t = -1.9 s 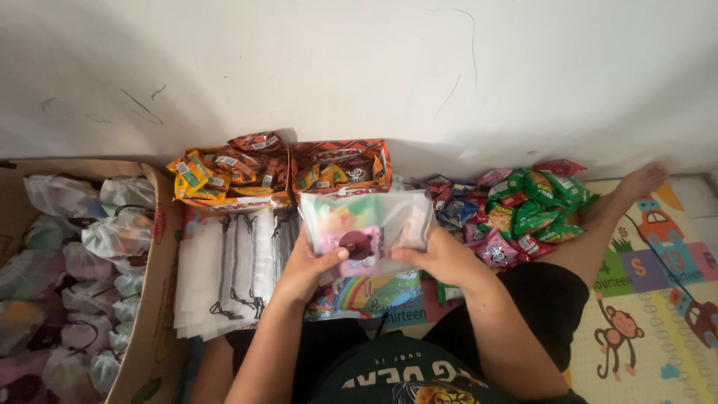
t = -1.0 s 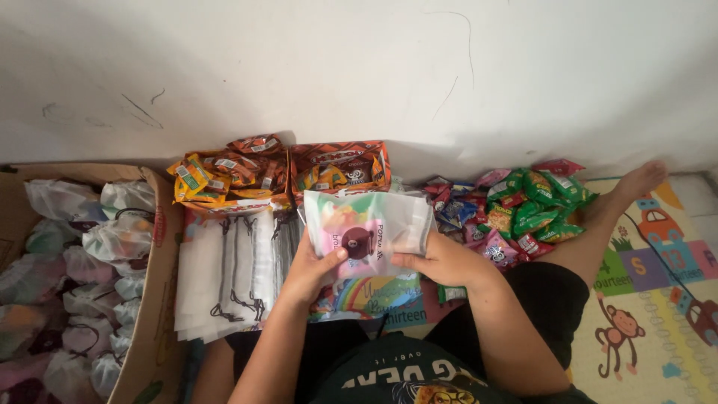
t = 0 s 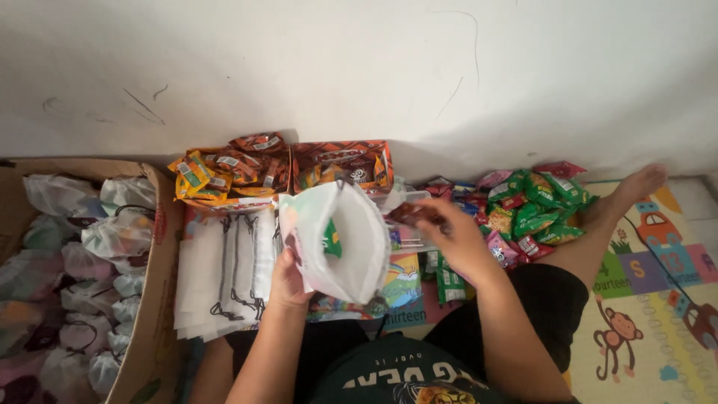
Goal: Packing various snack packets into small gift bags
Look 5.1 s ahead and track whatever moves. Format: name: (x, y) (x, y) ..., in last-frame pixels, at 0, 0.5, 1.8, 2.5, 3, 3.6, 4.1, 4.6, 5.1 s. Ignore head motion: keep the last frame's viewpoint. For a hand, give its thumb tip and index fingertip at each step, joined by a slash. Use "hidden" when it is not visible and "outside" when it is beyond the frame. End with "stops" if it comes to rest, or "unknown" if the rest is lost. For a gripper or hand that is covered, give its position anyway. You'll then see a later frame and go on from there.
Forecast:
frosted drawstring gift bag with bear print: (334, 239) (354, 236) (364, 234) (364, 232) (381, 202) (375, 215) (379, 246) (380, 247) (347, 212)
brown wrapped snack bar: (408, 213) (440, 228) hidden hidden hidden hidden hidden hidden hidden
left hand: (288, 244)/(315, 219) (319, 240)/(326, 229) (354, 256)/(337, 222) (354, 253)/(337, 221) (354, 229)/(357, 209) (380, 265)/(353, 235) (368, 256)/(365, 225) (364, 246)/(364, 222) (355, 238)/(337, 224)
right hand: (417, 224)/(415, 203) (434, 246)/(439, 245) (403, 263)/(402, 255) (416, 238)/(412, 241) (377, 213)/(386, 198) (376, 251)/(386, 225) (421, 243)/(426, 235) (409, 234)/(410, 233) (395, 223)/(399, 214)

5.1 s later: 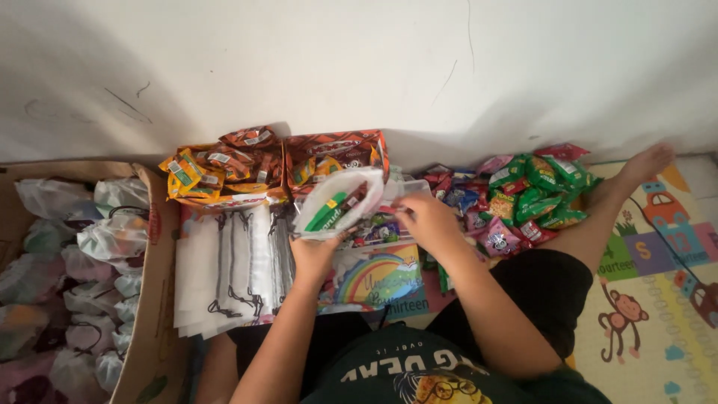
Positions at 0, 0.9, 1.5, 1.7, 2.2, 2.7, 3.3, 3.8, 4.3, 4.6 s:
frosted drawstring gift bag with bear print: (342, 205) (375, 237) (354, 210) (364, 208) (374, 216) (373, 217) (367, 223) (359, 220) (356, 222) (354, 224)
small white and red sachet: hidden (405, 238) (363, 215) hidden hidden hidden hidden hidden hidden hidden
left hand: (351, 232)/(332, 218) (361, 241)/(357, 214) (361, 243)/(347, 219) (368, 246)/(349, 213) (355, 208)/(349, 204) (331, 198)/(330, 196) (277, 205)/(284, 207) (259, 218)/(265, 221) (255, 216)/(263, 217) (259, 215)/(260, 217)
right hand: (391, 215)/(395, 206) (432, 246)/(422, 241) (410, 216)/(420, 177) (384, 229)/(390, 195) (406, 194)/(405, 194) (418, 187)/(411, 179) (456, 180)/(443, 168) (472, 175)/(458, 165) (463, 158)/(443, 156) (366, 222)/(368, 195)

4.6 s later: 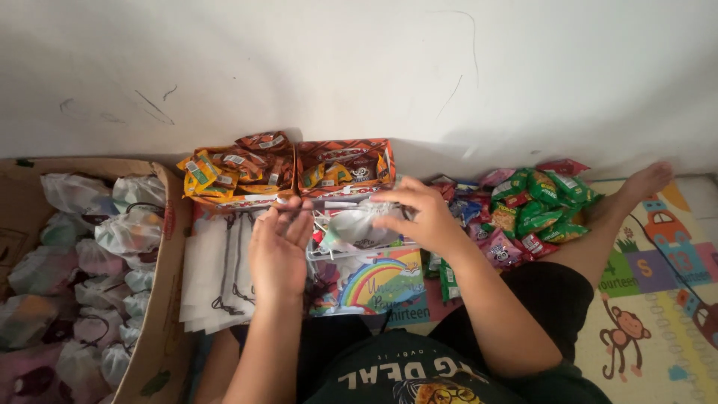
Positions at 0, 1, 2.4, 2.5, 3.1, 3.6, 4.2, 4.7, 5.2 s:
frosted drawstring gift bag with bear print: (362, 224) (367, 230) (393, 230) stops
left hand: (272, 213)/(274, 214) (347, 216)/(333, 201) (359, 240)/(362, 240) (358, 241)/(359, 241) (364, 250)/(354, 259) (357, 247)/(362, 235) (383, 245)/(383, 247) (384, 247)/(375, 248) (358, 240)/(348, 241)
right hand: (374, 222)/(377, 197) (402, 244)/(399, 226) (423, 237)/(422, 228) (427, 234)/(428, 232) (429, 240)/(437, 241) (429, 239)/(440, 240) (409, 248)/(412, 234) (410, 244)/(415, 245) (428, 239)/(431, 240)

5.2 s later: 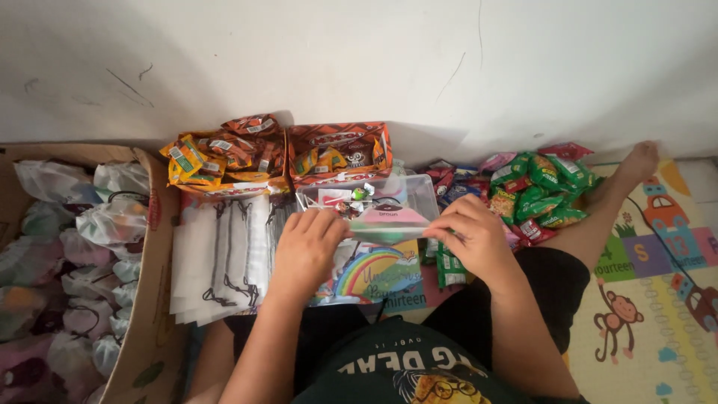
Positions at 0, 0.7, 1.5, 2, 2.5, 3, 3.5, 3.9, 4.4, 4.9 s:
frosted drawstring gift bag with bear print: (387, 221) (397, 185) (387, 201) (384, 222) (397, 216) (394, 214) (384, 224) (375, 231) (381, 230) (411, 224)
left hand: (352, 232)/(342, 233) (348, 243)/(345, 239) (364, 257)/(353, 193) (352, 221)/(361, 223) (361, 225)/(377, 219) (337, 219)/(347, 224) (322, 220)/(334, 228) (319, 215)/(333, 228) (324, 218)/(336, 214) (303, 205)/(310, 187)
right hand: (426, 230)/(429, 231) (436, 234)/(437, 233) (402, 252)/(414, 256) (369, 285)/(383, 284) (437, 207)/(410, 191) (396, 223)/(417, 185) (397, 231)/(413, 205) (379, 266)/(407, 214) (439, 210)/(414, 199) (463, 194)/(452, 204)

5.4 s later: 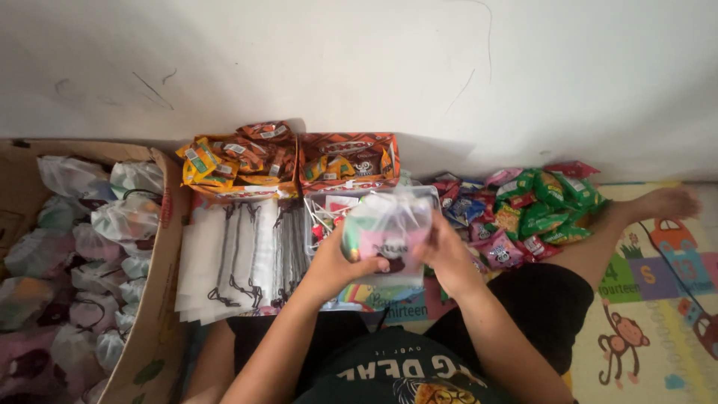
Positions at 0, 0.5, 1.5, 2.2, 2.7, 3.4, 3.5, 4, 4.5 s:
frosted drawstring gift bag with bear print: (387, 236) (336, 229) outside (39, 197) (66, 212) (76, 223) stops
green Garuda peanut packet: hidden hidden hidden hidden hidden hidden hidden (440, 272) (464, 254)
left hand: (398, 271)/(375, 227) (350, 259)/(321, 225) outside (35, 211)/(18, 187) (70, 199)/(37, 180) (150, 143)/(74, 88) (262, 190)/(225, 145) (399, 266)/(410, 249) (404, 263)/(415, 248)
right hand: (395, 251)/(406, 207) (399, 244)/(397, 217) (371, 257)/(368, 251) (365, 254)/(364, 250) (365, 263)/(364, 260) (383, 272)/(379, 263) (419, 261)/(415, 261) (437, 277)/(446, 253) (481, 239)/(491, 225)

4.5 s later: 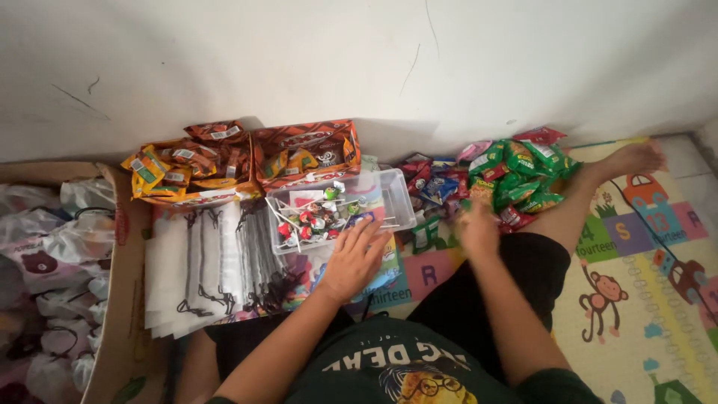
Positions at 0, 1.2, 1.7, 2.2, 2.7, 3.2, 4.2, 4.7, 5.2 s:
green Garuda peanut packet: (447, 232) (361, 254) (386, 182) (380, 181) stops
pink panda snack packet: hidden (462, 228) (462, 228) (462, 228) (462, 228) (472, 195) (385, 194) (380, 202) (380, 202)
left hand: (383, 249)/(392, 233) (377, 269)/(361, 240) (370, 251)/(370, 225) (364, 246)/(369, 223) (362, 248)/(369, 223) (364, 246)/(369, 223) (370, 249)/(364, 225) (265, 239)/(249, 217) (304, 198)/(290, 164)
right hand: (462, 215)/(471, 200) (371, 277)/(372, 238) (386, 193)/(407, 171) (390, 188)/(381, 164) (467, 208)/(477, 202) (472, 205)/(485, 197) (386, 203)/(395, 174) (386, 203)/(391, 184) (356, 254)/(348, 249)

